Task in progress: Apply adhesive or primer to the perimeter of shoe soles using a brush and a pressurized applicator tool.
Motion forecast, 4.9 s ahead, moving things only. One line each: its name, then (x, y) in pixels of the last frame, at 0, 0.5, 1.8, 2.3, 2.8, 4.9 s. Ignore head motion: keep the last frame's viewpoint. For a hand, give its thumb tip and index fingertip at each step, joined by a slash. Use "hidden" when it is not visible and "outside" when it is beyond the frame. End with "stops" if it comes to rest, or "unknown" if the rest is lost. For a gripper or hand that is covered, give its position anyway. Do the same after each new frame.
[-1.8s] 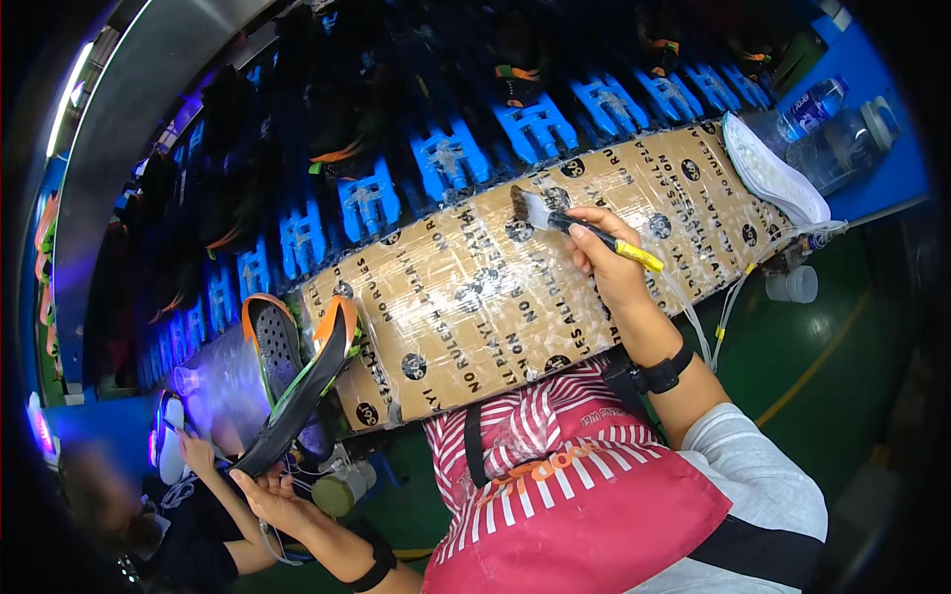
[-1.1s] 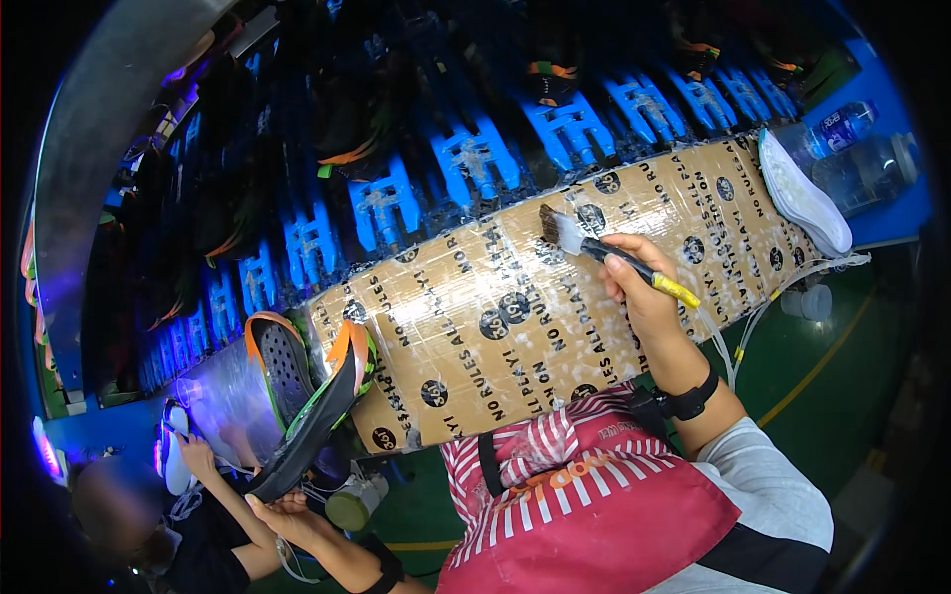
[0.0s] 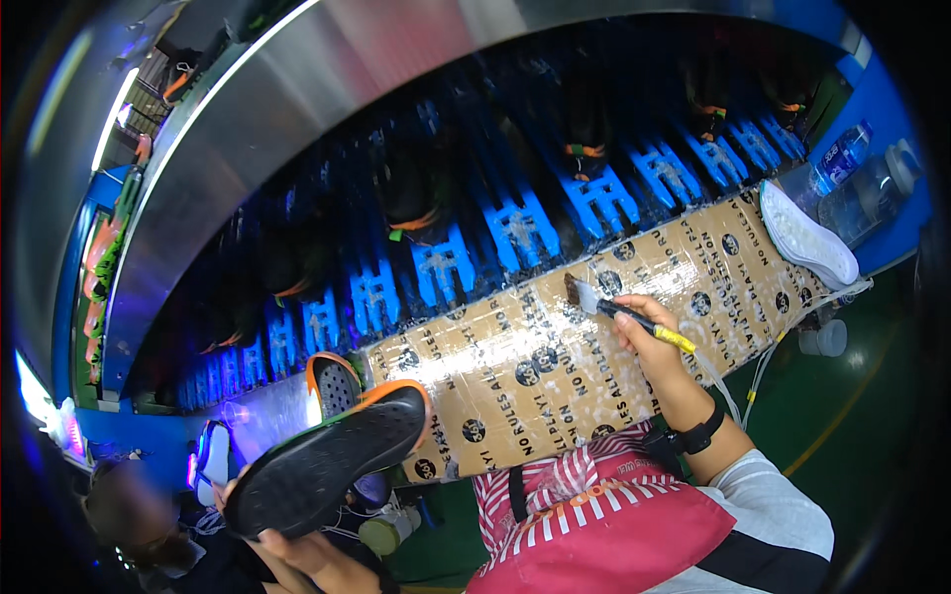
black shoe sole with orange and green trim: (330, 460) (145, 141) stops
black shoe sole with orange and green trim: (340, 398) (340, 398) (334, 421) (368, 452) (368, 455) (379, 456)
left hand: (261, 532)/(231, 473) (82, 327)/(93, 304) (352, 474)/(323, 474) (320, 527)/(328, 505) (334, 532)/(340, 506) (357, 530)/(371, 506)

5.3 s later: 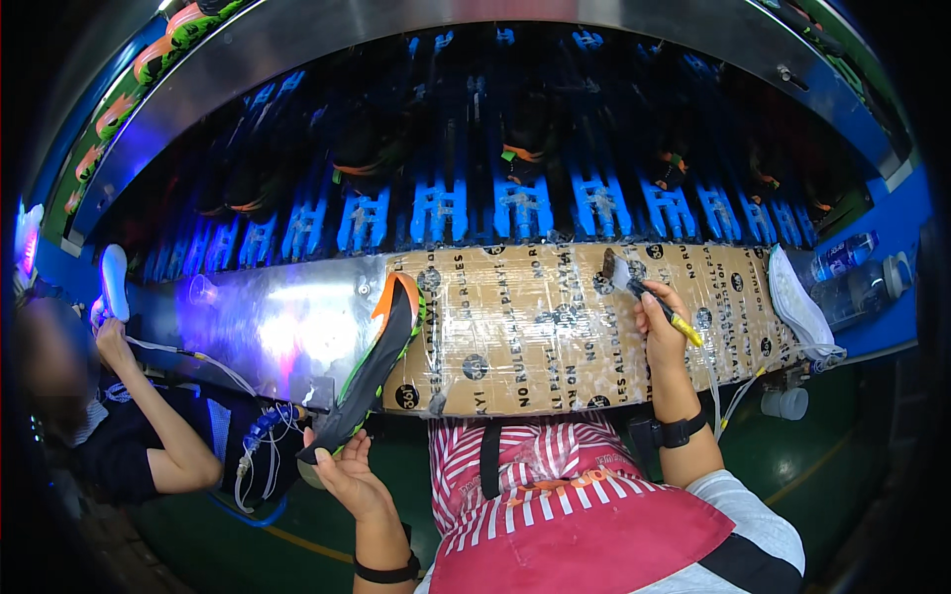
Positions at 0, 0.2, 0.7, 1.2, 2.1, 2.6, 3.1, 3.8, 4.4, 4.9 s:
black shoe sole with orange and green trim: (366, 368) (365, 369) (391, 374) (388, 357) (404, 319) stops
black shoe sole with orange and green trim: hidden hidden hidden hidden outside outside (191, 25) (111, 102) stops
left hand: (314, 451)/(313, 423) (317, 453)/(305, 425) (301, 453)/(314, 422) (367, 428)/(303, 403) (111, 150)/(104, 121) (207, 38)/(216, 6) (147, 88)/(151, 68) unknown

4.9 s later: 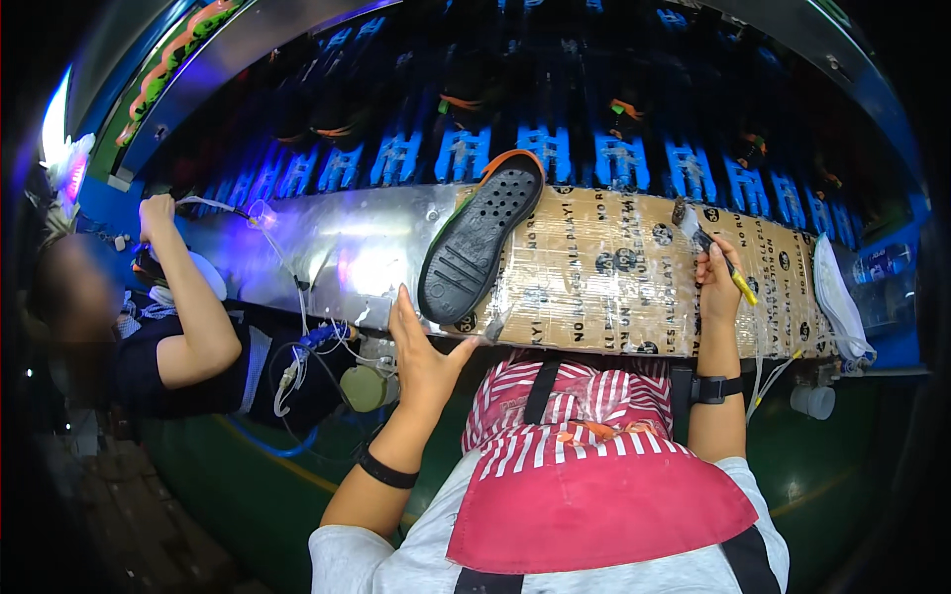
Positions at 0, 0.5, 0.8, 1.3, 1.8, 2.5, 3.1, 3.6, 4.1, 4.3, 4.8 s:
black shoe sole with orange and green trim: (480, 238) (473, 233) (442, 236) (155, 62) outside outside stops
black shoe sole with orange and green trim: (190, 21) (190, 21) (190, 21) (190, 21) (190, 21) (190, 21) outside hidden (241, 228) (456, 219) (455, 273)
black shoe sole with orange and green trim: hidden hidden hidden hidden hidden hidden hidden hidden hidden (541, 167) (447, 251)
left hand: (469, 340)/(401, 287) (463, 304)/(384, 268) (410, 278)/(352, 231) unknown

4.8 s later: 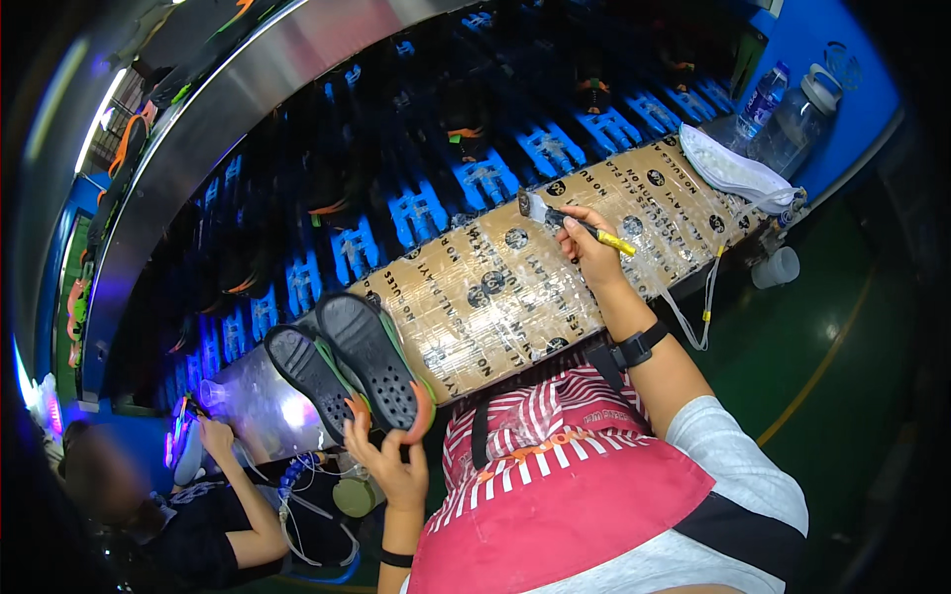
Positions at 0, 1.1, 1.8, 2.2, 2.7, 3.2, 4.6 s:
glue brush with yellow-taped handle and feed tube: (576, 226) (542, 269) (485, 334) (464, 403) (463, 421) (457, 405) (478, 423)
black shoe sole with orange and green trim: (371, 364) (390, 393) (447, 353) (427, 347) (413, 344) (388, 345) (316, 323)
left hand: (412, 441)/(399, 437) (380, 436)/(418, 397) (438, 376)/(476, 352) (419, 386)/(458, 363) (410, 387)/(450, 361) (369, 386)/(422, 357) (313, 376)/(372, 330)
right hand: (568, 219)/(562, 211) (542, 266)/(527, 257) (464, 333)/(465, 306) (447, 402)/(434, 375) (449, 426)/(424, 403) (445, 411)/(430, 387) (465, 446)/(440, 426)

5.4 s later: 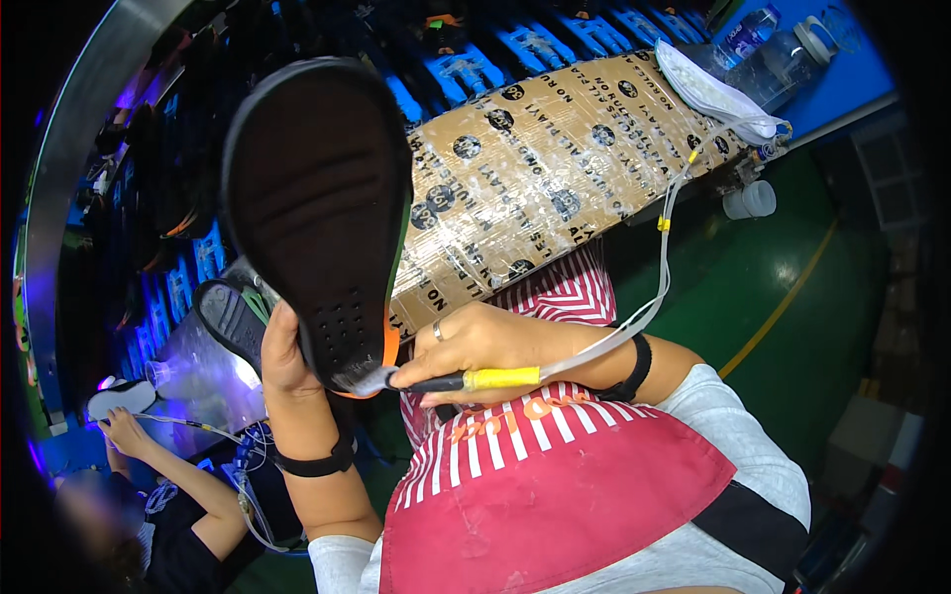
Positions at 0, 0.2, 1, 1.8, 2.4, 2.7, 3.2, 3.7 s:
glue brush with yellow-taped handle and feed tube: (443, 382) (450, 367) (445, 366) (496, 232) (432, 220) (393, 268) (388, 273) (386, 280)
black shoe sole with orange and green trim: (324, 223) (358, 228) (419, 260) (357, 308) (400, 295) (388, 296) hidden hidden
left hand: (275, 300)/(326, 264) (298, 287)/(338, 263) (351, 274)/(386, 283) (299, 342)/(353, 291) (358, 341)/(422, 294) (362, 344)/(422, 297) unknown
right hand: (434, 409)/(402, 387) (443, 397)/(410, 381) (441, 383)/(413, 369) (489, 243)/(470, 216) (407, 221)/(410, 204) (371, 278)/(375, 252) (364, 290)/(365, 261) (366, 294)/(363, 262)

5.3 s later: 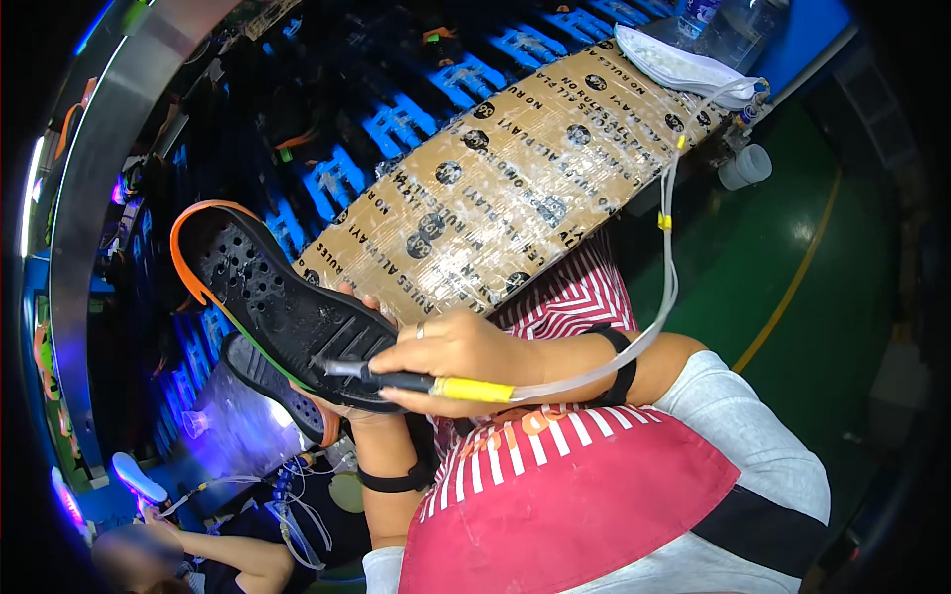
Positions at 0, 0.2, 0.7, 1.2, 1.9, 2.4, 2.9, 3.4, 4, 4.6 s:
glue brush with yellow-taped handle and feed tube: (413, 382) (421, 409) (435, 399) (465, 411) (471, 410) (460, 402) (462, 359) (451, 301) (463, 257) (513, 194)
black shoe sole with orange and green trim: (285, 309) (285, 311) (263, 304) (336, 272) (414, 322) (404, 339) (392, 321) (397, 322) (343, 346) (343, 346)
black shoe sole with orange and green trim: (278, 389) (278, 389) (278, 389) (278, 389) (278, 389) (278, 389) (278, 389) (278, 389) (278, 385) (227, 367)
left hand: (288, 378)/(317, 294) (283, 382)/(317, 290) (255, 390)/(292, 295) (264, 346)/(312, 288) (339, 313)/(365, 292) (339, 317)/(365, 308) (328, 322)/(364, 306) (347, 351)/(385, 323) (317, 432)/(351, 403) (325, 459)/(288, 410)
right hand: (394, 393)/(380, 368) (410, 431)/(385, 407) (432, 421)/(401, 400) (462, 426)/(432, 418) (477, 411)/(440, 418) (477, 398)/(442, 396) (459, 379)/(438, 359) (437, 307)/(419, 283) (450, 276)/(438, 249) (499, 202)/(491, 177)

